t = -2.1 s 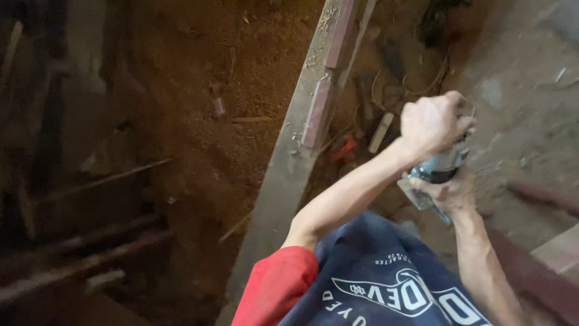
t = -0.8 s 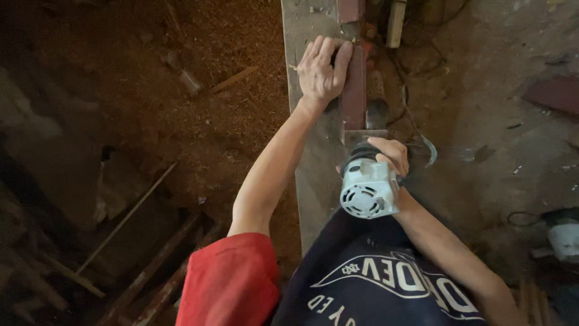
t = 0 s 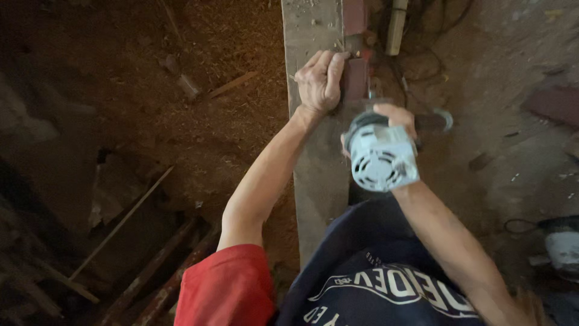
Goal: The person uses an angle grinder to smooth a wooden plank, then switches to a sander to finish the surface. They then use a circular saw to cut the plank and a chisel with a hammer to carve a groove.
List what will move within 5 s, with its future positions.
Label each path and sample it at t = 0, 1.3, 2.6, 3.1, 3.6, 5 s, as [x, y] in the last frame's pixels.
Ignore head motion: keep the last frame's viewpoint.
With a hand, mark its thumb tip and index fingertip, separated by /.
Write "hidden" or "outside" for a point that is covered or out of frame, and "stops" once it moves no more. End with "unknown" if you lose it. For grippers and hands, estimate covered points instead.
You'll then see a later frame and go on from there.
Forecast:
light blue handheld trim router: [380, 152] [481, 102] [404, 58] [382, 157] [394, 52] outside
long notched reddish wooden beam: [355, 20] outside [380, 23] [371, 52] [376, 45] outside
left hand: [337, 55]/[347, 54] [357, 56]/[325, 37] [356, 4]/outside [352, 19]/[355, 1] [349, 28]/[356, 16] [383, 36]/outside
right hand: [346, 139]/[380, 120] [427, 113]/[466, 90] [354, 77]/[380, 44] [343, 133]/[363, 110] [356, 49]/[378, 18] outside

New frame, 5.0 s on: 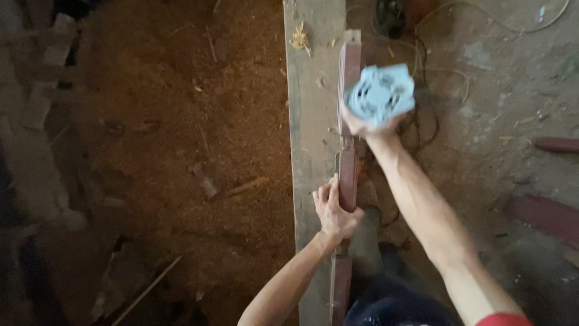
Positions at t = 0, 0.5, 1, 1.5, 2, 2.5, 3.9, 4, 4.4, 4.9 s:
light blue handheld trim router: [378, 96] [369, 146] [372, 101] [351, 27] [482, 230] [491, 271] [411, 252] [409, 239] [402, 211] [471, 211]
long notched reddish wooden beam: [347, 186] [343, 196] [340, 190] [335, 192] [330, 200] [346, 183] [381, 178] [380, 180] [378, 173] [388, 153]
left hand: [355, 209]/[335, 175] [351, 214]/[332, 180] [349, 211]/[329, 178] [345, 211]/[323, 180] [326, 215]/[314, 194] [365, 239]/[334, 212] [370, 195]/[367, 189] [369, 194]/[367, 189] [365, 195]/[367, 189] [396, 222]/[375, 195]
right hand: [345, 122]/[355, 98] [340, 144]/[348, 132] [340, 107]/[351, 89] [322, 44]/[351, 20] [441, 230]/[480, 221] [451, 272]/[478, 258] [381, 236]/[401, 227] [380, 226]/[401, 217] [381, 202]/[398, 190] [431, 209]/[433, 209]

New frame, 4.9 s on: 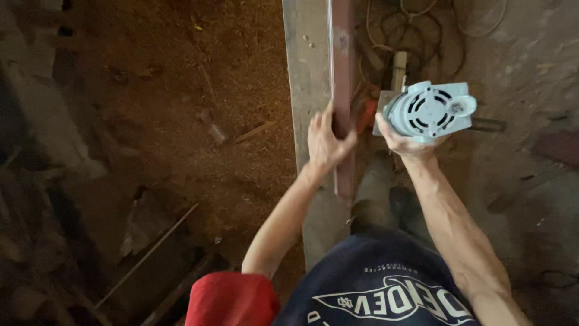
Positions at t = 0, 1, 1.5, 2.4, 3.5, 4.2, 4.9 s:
light blue handheld trim router: [425, 112] [383, 50] [377, 43] outside outside outside outside
long notched reddish wooden beam: [342, 50] [360, 35] [355, 43] [354, 34] [372, 45] stops
left hand: [351, 131]/[329, 101] [361, 151]/[341, 118] [360, 152]/[340, 119] [360, 149]/[340, 117] [375, 73]/[355, 42] [375, 77]/[354, 48] [377, 75]/[356, 42]
right hand: [388, 116]/[387, 111] [354, 36]/[377, 10] [340, 34]/[367, 6] outside outside outside outside

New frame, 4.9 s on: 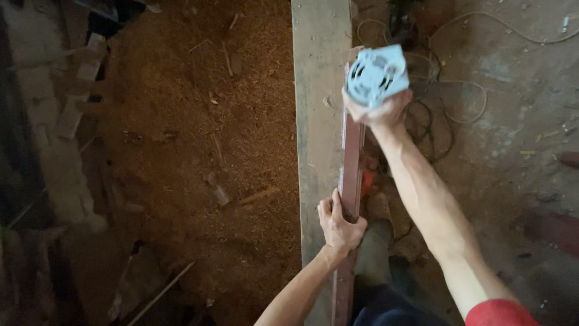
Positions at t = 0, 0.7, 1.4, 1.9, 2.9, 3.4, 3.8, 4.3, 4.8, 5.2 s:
light blue handheld trim router: [375, 78] [512, 176] [493, 280] outside [355, 261] [352, 233] [393, 275] [417, 263] [372, 284] [379, 241]
long notched reddish wooden beam: [350, 192] [340, 177] [329, 188] [332, 197] [335, 172] [334, 173] [329, 169] [325, 173] [346, 157] [360, 151]
left hand: [357, 217]/[336, 188] [336, 199]/[326, 167] [340, 208]/[323, 187] [338, 188]/[319, 173] [325, 185]/[328, 177] [323, 179]/[327, 172] [321, 186]/[324, 179] [323, 193]/[322, 184] [341, 165]/[331, 153] [351, 169]/[346, 162]
right hand: [348, 89]/[370, 63] [460, 177]/[495, 166] [448, 277]/[485, 267] [332, 318]/[359, 307] [328, 246]/[351, 235] [322, 228]/[347, 211] [359, 262]/[371, 247] [384, 261]/[381, 253] [344, 266]/[376, 259] [348, 227]/[377, 215]

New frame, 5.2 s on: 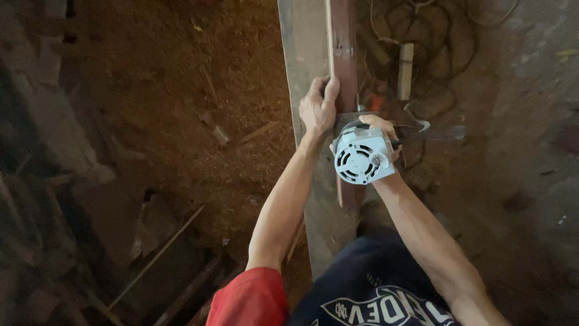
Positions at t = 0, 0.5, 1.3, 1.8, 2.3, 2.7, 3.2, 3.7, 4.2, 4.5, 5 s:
light blue handheld trim router: [363, 152] [359, 121] outside [461, 61] [379, 24] outside [383, 1] outside outside [498, 78] [510, 142]
long notched reddish wooden beam: [344, 62] [340, 66] [340, 76] [351, 100] [353, 90] [356, 83] [355, 90] [354, 83] [348, 96] [351, 95] [345, 71]
left hand: [333, 81]/[330, 79] [334, 111]/[331, 104] [354, 137]/[325, 107] [362, 146]/[327, 117] [364, 115]/[337, 86] [366, 115]/[339, 85] [365, 113]/[338, 85] [364, 109]/[338, 82] [363, 116]/[332, 90] [346, 100]/[344, 97] [355, 119]/[328, 101]
right hand: [331, 142]/[360, 122] [331, 121]/[354, 97] [325, 15]/outside [410, 78]/[447, 48] [350, 50]/[371, 15] outside outside outside outside [446, 90]/[478, 73] [466, 145]/[506, 134]

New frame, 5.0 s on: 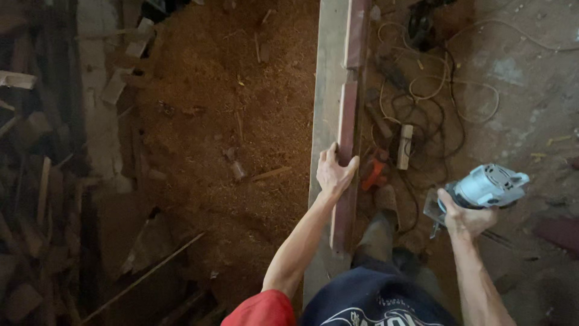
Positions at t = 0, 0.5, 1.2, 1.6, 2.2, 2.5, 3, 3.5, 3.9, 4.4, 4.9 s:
light blue handheld trim router: [479, 190] [442, 216] [387, 231] [387, 214] [378, 152] [384, 190] [390, 197] [426, 154] [434, 115] [399, 96] [392, 61]
long notched reddish wooden beam: [348, 122] [349, 159] [362, 125] [363, 112] [358, 120] [360, 120] [370, 104] [373, 131] [379, 159] [377, 160] [370, 161]
left hand: [354, 160]/[333, 144] [359, 163]/[337, 152] [356, 149]/[357, 142] [356, 149]/[357, 140] [349, 152]/[353, 144] [351, 152]/[354, 144] [358, 150]/[362, 141] [374, 194]/[372, 192] [390, 160]/[363, 138] [388, 164]/[366, 141] [380, 161]/[359, 140]
right hand: [445, 190]/[477, 185] [409, 224]/[431, 213] [363, 228]/[385, 207] [367, 207]/[390, 187] [360, 151]/[379, 132] [360, 184]/[377, 167] [370, 187]/[397, 166] [394, 156]/[419, 135] [399, 125]/[421, 106] [375, 100]/[388, 85] [368, 75]/[388, 57]

